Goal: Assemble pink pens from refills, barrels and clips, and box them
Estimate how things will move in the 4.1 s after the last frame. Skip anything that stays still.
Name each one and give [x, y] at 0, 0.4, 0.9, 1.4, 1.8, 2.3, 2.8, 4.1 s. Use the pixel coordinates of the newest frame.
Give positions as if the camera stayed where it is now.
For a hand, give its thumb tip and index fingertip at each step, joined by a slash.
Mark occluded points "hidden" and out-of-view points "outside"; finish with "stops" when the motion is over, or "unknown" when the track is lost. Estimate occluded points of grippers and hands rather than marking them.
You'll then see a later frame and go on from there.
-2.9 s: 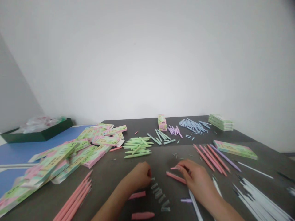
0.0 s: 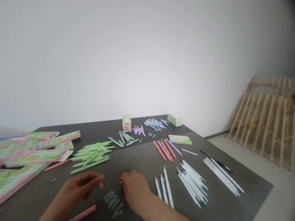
small pink pen plunger: [101, 184] [107, 188] [116, 186] [121, 185] [119, 188] [115, 188] [117, 185] [116, 189]
left hand: [106, 176]/[103, 184] [110, 182]/[107, 188] [115, 183]/[114, 189] [104, 200]/[110, 199] [104, 198]/[108, 201] [106, 193]/[108, 198] [108, 192]/[109, 197] [109, 194]/[112, 198]
right hand: [126, 182]/[122, 183] [122, 186]/[120, 190] [114, 189]/[114, 187] [125, 184]/[118, 185] [123, 186]/[118, 188] [119, 185]/[117, 183] [120, 182]/[120, 177] [120, 185]/[120, 183]

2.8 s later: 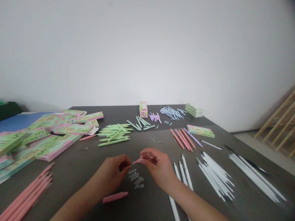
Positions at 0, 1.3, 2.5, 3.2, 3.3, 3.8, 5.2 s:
small pink pen plunger: [137, 161] [137, 164] [146, 172] [142, 172] [142, 172] [142, 169] [144, 165]
left hand: [130, 166]/[131, 170] [131, 168]/[134, 171] [126, 173]/[129, 172] [125, 172]/[129, 173] [124, 171]/[128, 173] [123, 167]/[128, 173] [103, 178]/[103, 179]
right hand: [142, 160]/[141, 156] [141, 162]/[142, 161] [149, 172]/[150, 177] [146, 171]/[145, 175] [147, 170]/[144, 174] [148, 168]/[143, 170] [159, 158]/[158, 155]

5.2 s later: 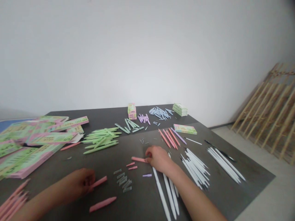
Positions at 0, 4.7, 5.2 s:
pink pen barrel with clip: [139, 160] [87, 217] [87, 217]
pink pen barrel with clip: [98, 182] [96, 195] [90, 200]
left hand: [90, 188]/[89, 189] [92, 190]/[91, 191] [96, 192]/[93, 190]
right hand: [147, 160]/[146, 157] [168, 141]/[166, 134] unknown

